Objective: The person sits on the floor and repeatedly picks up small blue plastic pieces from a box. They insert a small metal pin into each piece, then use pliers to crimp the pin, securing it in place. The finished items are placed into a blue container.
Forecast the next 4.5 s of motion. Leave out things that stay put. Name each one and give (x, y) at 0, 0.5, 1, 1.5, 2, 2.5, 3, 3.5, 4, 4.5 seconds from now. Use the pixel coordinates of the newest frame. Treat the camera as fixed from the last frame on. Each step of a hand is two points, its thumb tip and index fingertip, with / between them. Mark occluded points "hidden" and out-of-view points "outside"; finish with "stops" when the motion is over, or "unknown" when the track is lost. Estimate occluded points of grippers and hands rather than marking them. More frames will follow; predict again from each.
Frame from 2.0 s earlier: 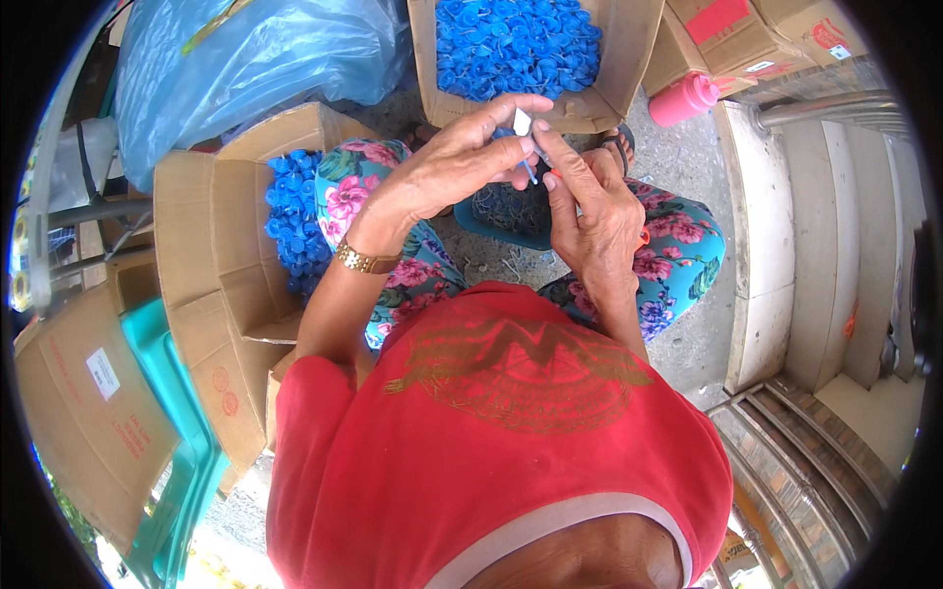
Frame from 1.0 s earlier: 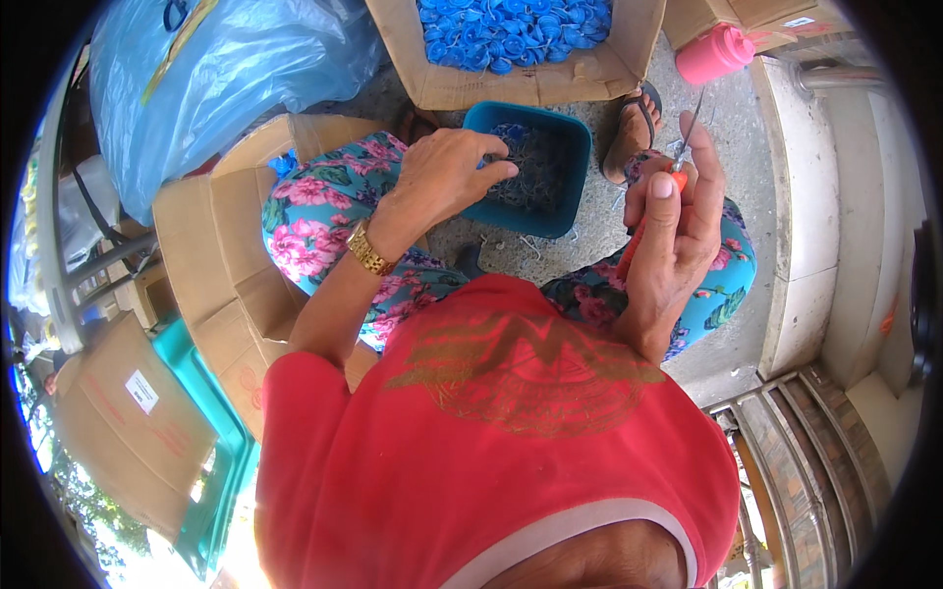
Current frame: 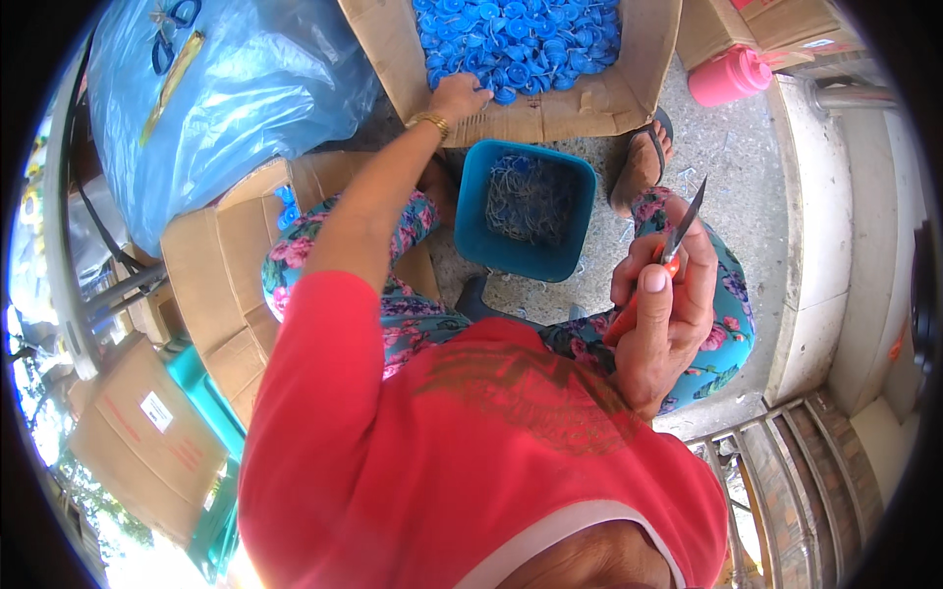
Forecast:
orange utility knife: (665, 267) (657, 263) (595, 257) (563, 294) (561, 228) (539, 203) (665, 232) (665, 229) (672, 260) (670, 255)
blue plastic piece: hidden (482, 91) (468, 132) (477, 260) (493, 223) (500, 180) (479, 198) hidden hidden hidden
left hand: (484, 94)/(476, 90) (476, 84)/(477, 93) (472, 63)/(492, 100) (494, 275)/(575, 207) (528, 222)/(578, 133) (513, 216)/(568, 181) (515, 235)/(513, 152) (245, 243)/(223, 213) (522, 78)/(498, 66) (531, 83)/(524, 70)
right hand: (653, 266)/(670, 208) (644, 262)/(662, 205) (589, 259)/(583, 200) (572, 284)/(550, 205) (556, 245)/(546, 196) (577, 234)/(562, 185) (653, 223)/(686, 175) (648, 233)/(656, 190) (663, 255)/(670, 208) (666, 252)/(659, 205)

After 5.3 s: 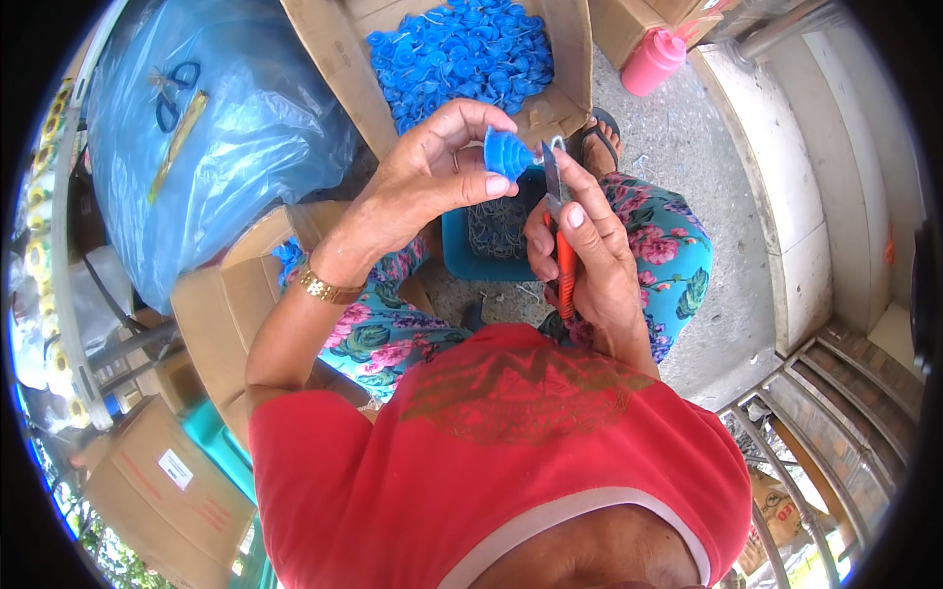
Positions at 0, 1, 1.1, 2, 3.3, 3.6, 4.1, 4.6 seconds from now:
orange utility knife: (561, 214) (505, 185) (500, 183) (499, 175) (520, 241) (519, 219) (520, 219) (515, 240)
blue plastic piece: (505, 155) (457, 168) (451, 166) (453, 171) (460, 182) (458, 171) (454, 174) (457, 215)
left hand: (506, 179)/(512, 128) (495, 159)/(478, 148) (479, 154)/(476, 152) (476, 181)/(463, 158) (462, 203)/(469, 139) (471, 189)/(470, 114) (467, 205)/(461, 136) (451, 254)/(479, 161)
right hand: (574, 208)/(546, 154) (519, 207)/(498, 169) (521, 205)/(498, 164) (522, 199)/(504, 151) (520, 230)/(501, 172) (504, 230)/(515, 156) (507, 227)/(509, 161) (512, 251)/(497, 188)

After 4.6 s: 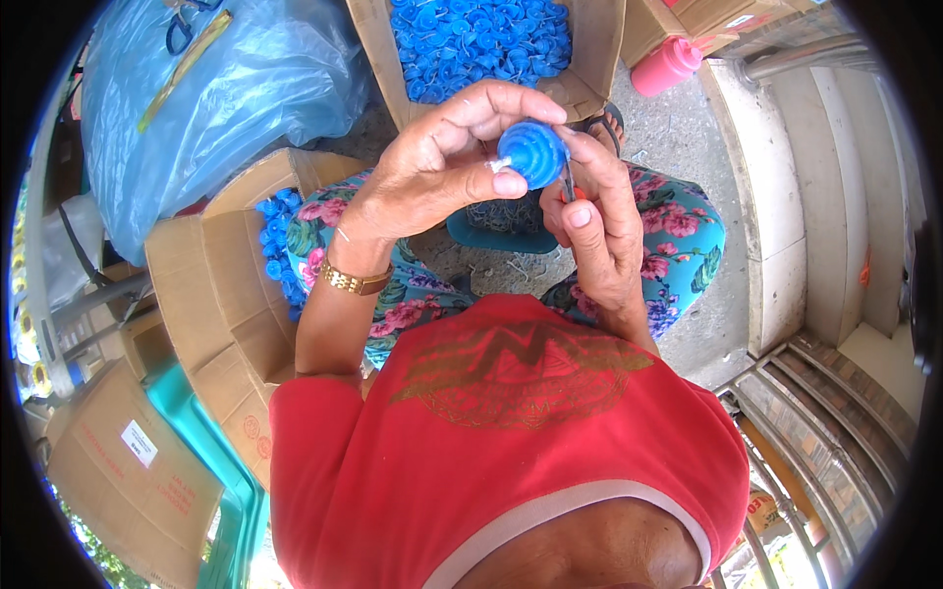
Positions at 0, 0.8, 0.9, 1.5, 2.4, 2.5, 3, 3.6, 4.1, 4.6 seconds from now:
orange utility knife: (572, 193) (566, 176) (566, 177) (572, 187) (596, 214) (601, 218) (611, 205) (616, 189) (603, 193) (602, 206)
blue plastic piece: (530, 155) (524, 128) (526, 128) (527, 142) (524, 174) (521, 175) (222, 246) hidden hidden hidden
blue plastic piece: hidden hidden hidden hidden hidden hidden hidden hidden (513, 82) (568, 129)
left hand: (528, 189)/(552, 111) (522, 136)/(547, 91) (524, 137)/(546, 93) (521, 157)/(547, 102) (518, 207)/(553, 111) (509, 210)/(543, 109) (209, 230)/(187, 208) (488, 107)/(471, 98) (522, 93)/(520, 79) (577, 161)/(589, 105)
right hand: (570, 202)/(556, 142) (557, 185)/(562, 137) (553, 184)/(562, 132) (557, 197)/(571, 130) (635, 208)/(578, 126) (643, 208)/(579, 126) (647, 169)/(587, 139) (632, 171)/(593, 155) (620, 161)/(581, 140) (630, 173)/(590, 126)

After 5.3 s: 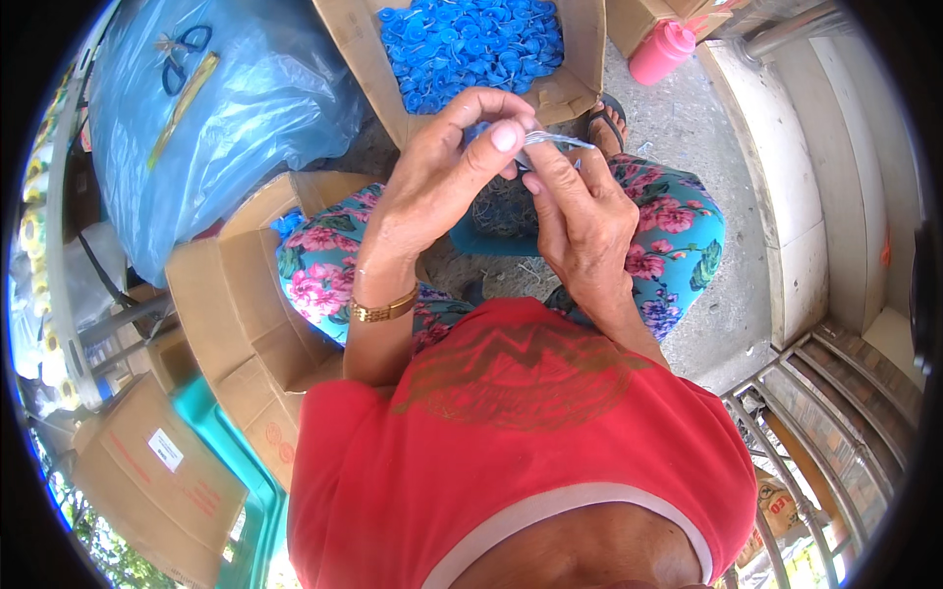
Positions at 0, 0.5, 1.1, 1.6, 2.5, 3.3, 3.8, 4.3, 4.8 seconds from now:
orange utility knife: (528, 162) (488, 163) (492, 160) (588, 131) (526, 189) (532, 205) (541, 195) (526, 210) (525, 200)
blue plastic piece: (480, 134) (433, 162) (444, 170) (440, 188) (460, 156) (514, 151) (495, 157) (488, 153) (488, 165)
left hand: (514, 137)/(526, 114) (447, 150)/(467, 113) (464, 172)/(454, 163) (465, 192)/(458, 166) (456, 147)/(459, 119) (516, 174)/(512, 124) (489, 171)/(496, 118) (490, 178)/(493, 118) (503, 195)/(487, 126)
right hand: (534, 179)/(526, 135) (505, 173)/(462, 130) (500, 178)/(478, 121) (576, 121)/(582, 74) (524, 201)/(510, 145) (541, 157)/(526, 107) (536, 195)/(536, 124) (508, 223)/(517, 143) (521, 213)/(518, 150)

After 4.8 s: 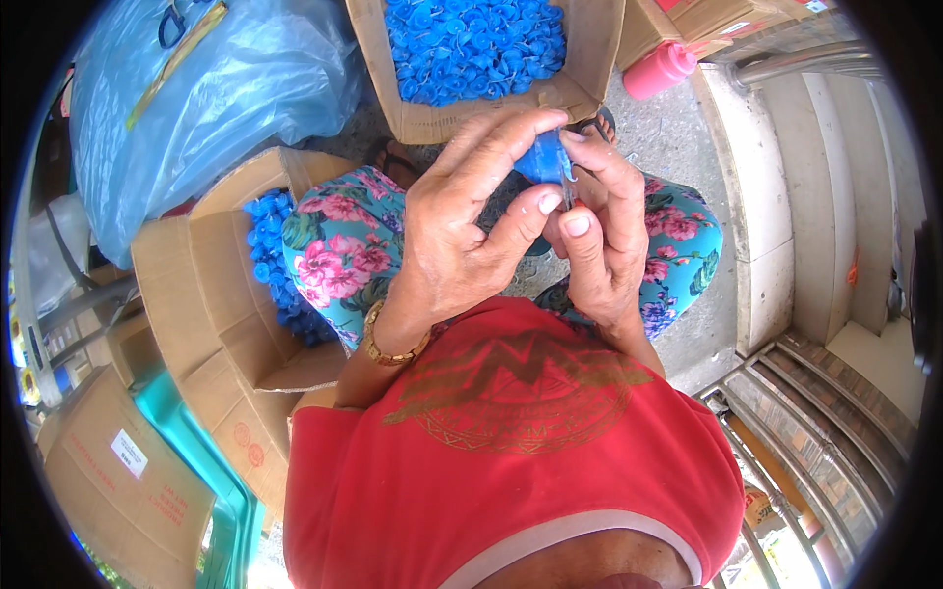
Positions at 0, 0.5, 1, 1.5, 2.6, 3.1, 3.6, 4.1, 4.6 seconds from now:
orange utility knife: (570, 197) (569, 183) (551, 202) (554, 193) (539, 200) (536, 195) (518, 207) (532, 198) (546, 226)
blue plastic piece: (544, 158) (546, 158) (524, 148) (528, 164) (507, 170) (498, 157) (486, 170) (493, 186) (293, 228)
left hand: (554, 190)/(549, 119) (550, 189)/(547, 115) (528, 185)/(522, 104) (534, 197)/(533, 121) (462, 123)/(531, 141) (449, 105)/(520, 131) (445, 100)/(509, 160) (459, 112)/(521, 164) (256, 194)/(296, 197)
right hand: (569, 210)/(566, 148) (565, 191)/(571, 130) (539, 216)/(558, 130) (548, 203)/(564, 150) (531, 209)/(549, 157) (524, 208)/(541, 150) (514, 219)/(531, 152) (520, 205)/(539, 152) (548, 181)/(520, 149)

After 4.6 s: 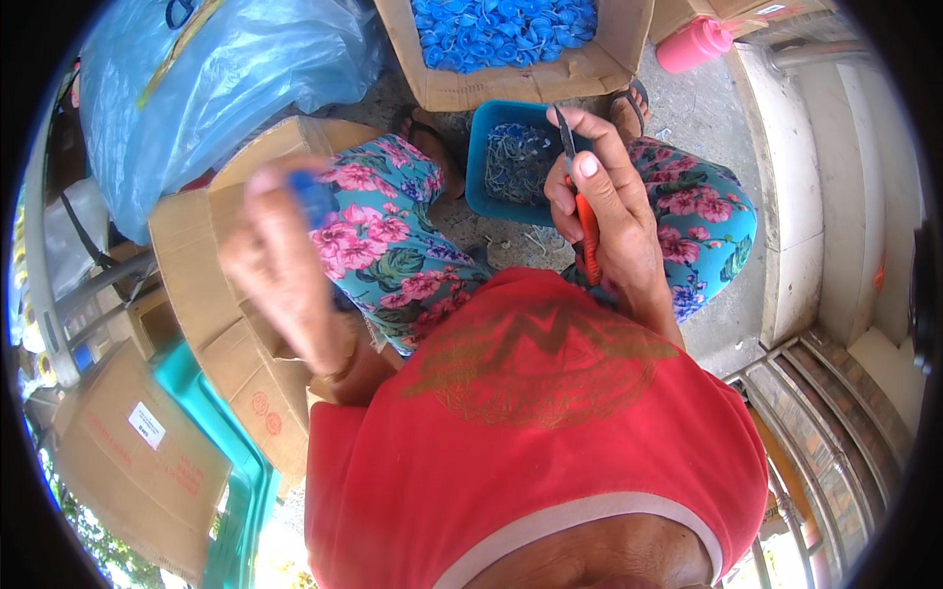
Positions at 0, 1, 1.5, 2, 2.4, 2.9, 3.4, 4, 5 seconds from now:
orange utility knife: (582, 199) (581, 151) (602, 178) (658, 196) (650, 133) (606, 125) (581, 131) (588, 131) (585, 119)
blue plastic piece: hidden hidden (502, 48) (630, 77) (603, 46) (560, 52) (545, 75) (548, 92) (554, 35)
left hand: (268, 163)/(313, 164) (441, 66)/(436, 61) (501, 48)/(506, 42) (628, 73)/(651, 51) (566, 18)/(619, 20) outside/(595, 10) (486, 7)/(568, 47) (522, 30)/(571, 48) (545, 49)/outside
right hand: (586, 151)/(555, 116) (584, 151)/(572, 137) (605, 143)/(584, 126) (670, 181)/(643, 118) (642, 142)/(651, 76) (584, 134)/(613, 52) (562, 135)/(587, 57) (579, 139)/(588, 58) (573, 130)/(592, 49)

